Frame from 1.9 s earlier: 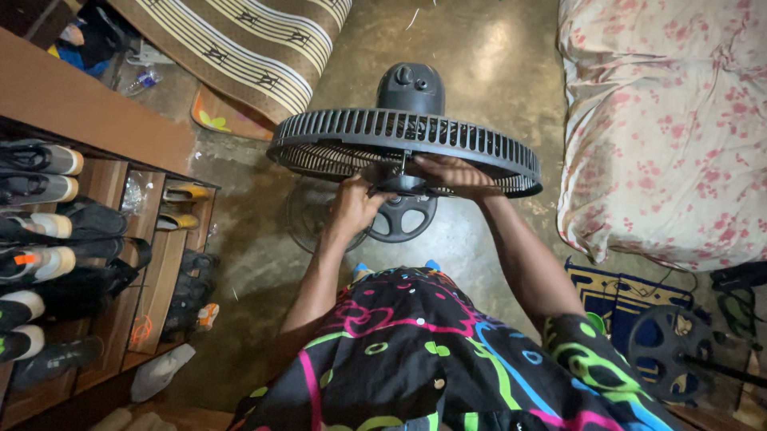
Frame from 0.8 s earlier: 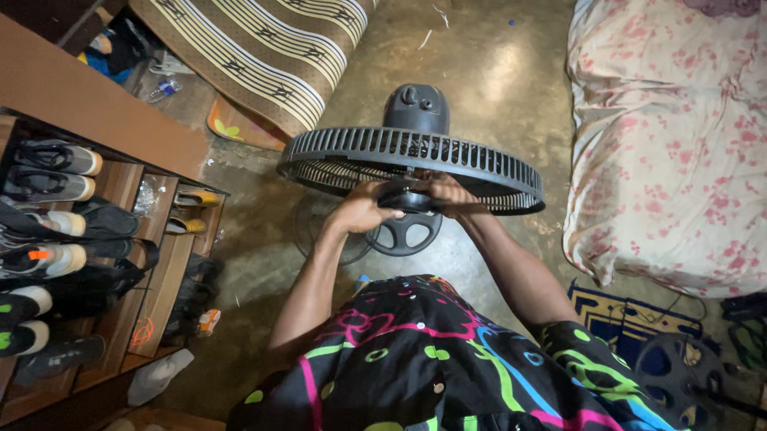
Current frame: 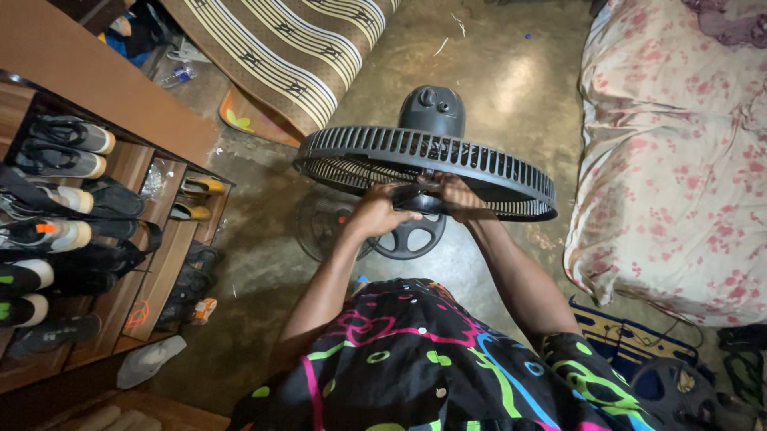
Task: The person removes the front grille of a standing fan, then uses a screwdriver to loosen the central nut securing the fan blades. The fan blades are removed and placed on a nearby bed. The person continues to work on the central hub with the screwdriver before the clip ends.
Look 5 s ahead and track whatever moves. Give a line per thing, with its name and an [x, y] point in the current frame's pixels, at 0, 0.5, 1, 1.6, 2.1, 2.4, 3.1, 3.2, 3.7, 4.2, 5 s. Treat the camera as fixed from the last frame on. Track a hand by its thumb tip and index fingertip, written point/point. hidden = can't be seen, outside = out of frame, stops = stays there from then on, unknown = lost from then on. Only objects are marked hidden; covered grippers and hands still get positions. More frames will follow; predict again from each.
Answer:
black five-blade fan propeller: [418, 199] [414, 202] [408, 208] [420, 231] [460, 282] [434, 250] [442, 184] [439, 184] [425, 203] [425, 153] [717, 218]
dark-handled screwdriver: hidden hidden hidden hidden hidden [381, 221] [346, 249] [343, 243] [335, 244] [324, 310] hidden
left hand: [418, 219]/[416, 188] [413, 220]/[420, 185] [413, 237]/[419, 195] [409, 255]/[405, 234] [440, 295]/[451, 276] [420, 261]/[424, 224] [366, 228]/[372, 231] [362, 227]/[367, 232] [348, 238]/[348, 243] [335, 302]/[336, 314] [425, 311]/[419, 311]
right hand: [437, 186]/[424, 177] [428, 188]/[417, 182] [422, 181]/[413, 181] [441, 191]/[433, 204] [502, 277]/[495, 291] [488, 271]/[493, 287] [447, 252]/[454, 249] [443, 257]/[445, 252] [424, 260]/[424, 248] [409, 217]/[411, 217] [435, 295]/[429, 303]

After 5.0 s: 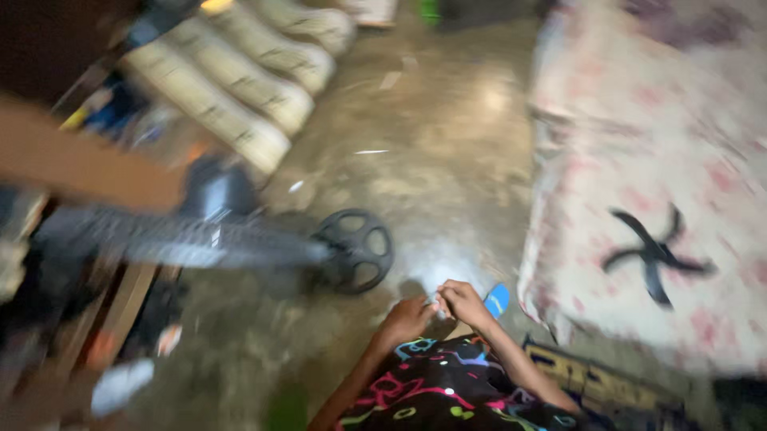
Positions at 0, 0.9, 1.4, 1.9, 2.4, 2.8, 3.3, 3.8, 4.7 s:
dark-handled screwdriver: hidden hidden [395, 216] [406, 201] [396, 206] stops
left hand: [433, 308]/[427, 308] [377, 265]/[384, 271] [391, 234]/[393, 232] [405, 213]/[406, 210] [397, 219]/[398, 217] [397, 216]/[400, 209] [397, 216]/[401, 213] stops
right hand: [442, 291]/[437, 299] [432, 231]/[418, 237] [419, 185]/[411, 187] [421, 172]/[416, 171] [408, 170]/[405, 170] stops

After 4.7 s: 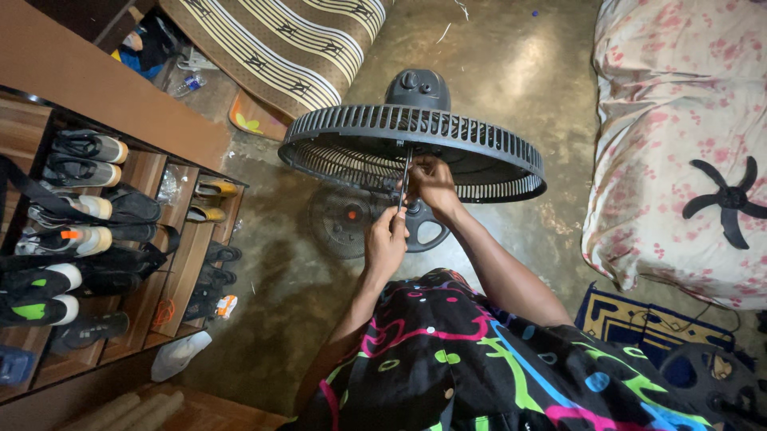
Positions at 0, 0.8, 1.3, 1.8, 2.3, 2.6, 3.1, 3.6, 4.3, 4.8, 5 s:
dark-handled screwdriver: [401, 201] [402, 202] [395, 198] [392, 214] [398, 206] [395, 214] [396, 201] [399, 194] [404, 190] [406, 194] [411, 196]
left hand: [403, 212]/[407, 211] [403, 213]/[407, 212] [394, 206]/[398, 206] [386, 209]/[402, 207] [399, 208]/[397, 210] [396, 203]/[402, 205] [407, 207]/[401, 201] [401, 202]/[396, 199] [407, 199]/[403, 198] [410, 200]/[407, 199] [418, 200]/[417, 200]

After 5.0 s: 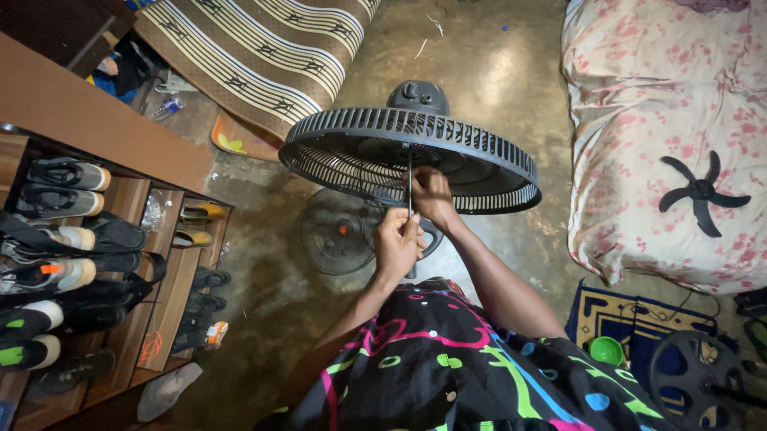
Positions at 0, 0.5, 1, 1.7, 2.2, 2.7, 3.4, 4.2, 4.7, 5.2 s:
dark-handled screwdriver: [410, 213] [411, 215] [398, 222] [399, 219] [394, 217] [387, 217] [387, 218] [386, 217] [374, 224] [375, 224]
left hand: [417, 216]/[416, 217] [418, 216]/[417, 218] [395, 208]/[405, 208] [401, 205]/[407, 206] [402, 232]/[390, 214] [380, 225]/[390, 222] [378, 224]/[386, 221] [388, 225]/[388, 235] [380, 233]/[367, 239] [381, 237]/[366, 239]
right hand: [407, 175]/[410, 180] [405, 176]/[409, 178] [407, 177]/[408, 183] [410, 156]/[398, 165] [409, 155]/[403, 168] [399, 171]/[402, 182] [398, 170]/[401, 190] [409, 158]/[401, 153] [409, 155]/[400, 152] [406, 151]/[396, 152]

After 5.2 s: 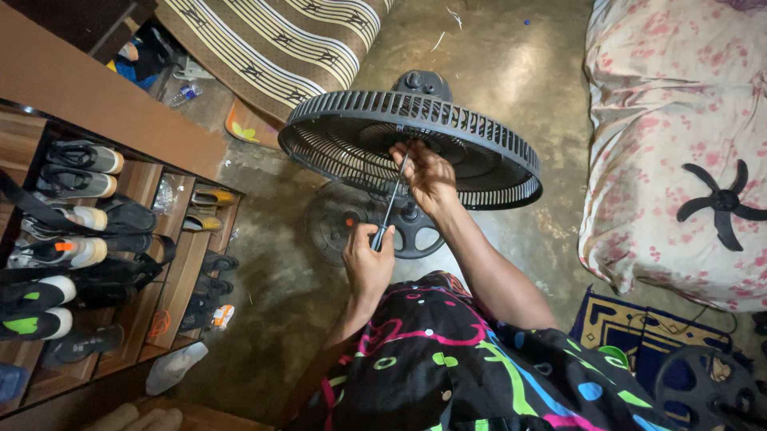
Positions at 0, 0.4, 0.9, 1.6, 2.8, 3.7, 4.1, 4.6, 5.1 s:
dark-handled screwdriver: [387, 215] [387, 216] [389, 216] [395, 210] [399, 215] [402, 212] [398, 216] [388, 217] [384, 221]
left hand: [392, 228]/[377, 230] [392, 227]/[378, 229] [393, 226]/[379, 228] [395, 220]/[397, 223] [388, 218]/[402, 227] [398, 218]/[405, 221] [384, 221]/[405, 229] [373, 223]/[390, 229] [370, 223]/[384, 231]
right hand: [423, 144]/[412, 144] [421, 146]/[413, 145] [423, 144]/[415, 146] [424, 139]/[414, 140] [426, 138]/[416, 138] [429, 138]/[420, 137] [433, 136]/[424, 136] [452, 136]/[445, 139] [461, 181]/[465, 188]

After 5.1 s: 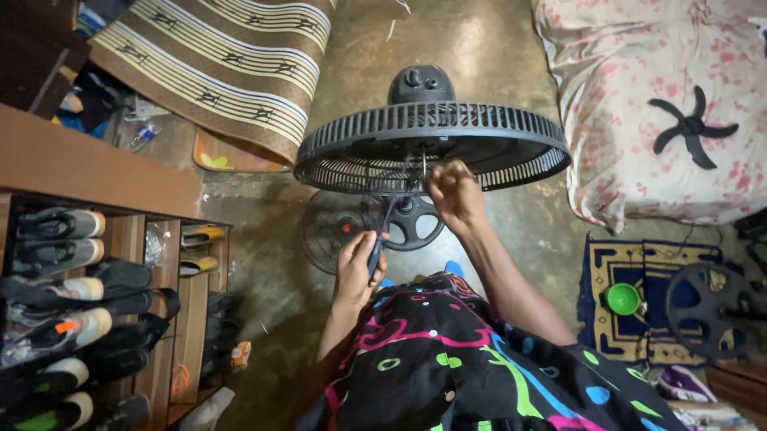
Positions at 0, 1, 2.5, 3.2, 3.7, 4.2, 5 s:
dark-handled screwdriver: [382, 230] [414, 213] [416, 211] [421, 216] [419, 216] [418, 217] [423, 221]
left hand: [370, 236]/[385, 240] [420, 229]/[416, 226] [423, 228]/[417, 224] [430, 228]/[421, 215] [416, 229]/[430, 222] [429, 226]/[422, 233] [435, 227]/[426, 227]
right hand: [446, 170]/[451, 177] [436, 177]/[431, 167] [420, 162]/[419, 175] [412, 156]/[417, 155] [409, 162]/[414, 161] stops

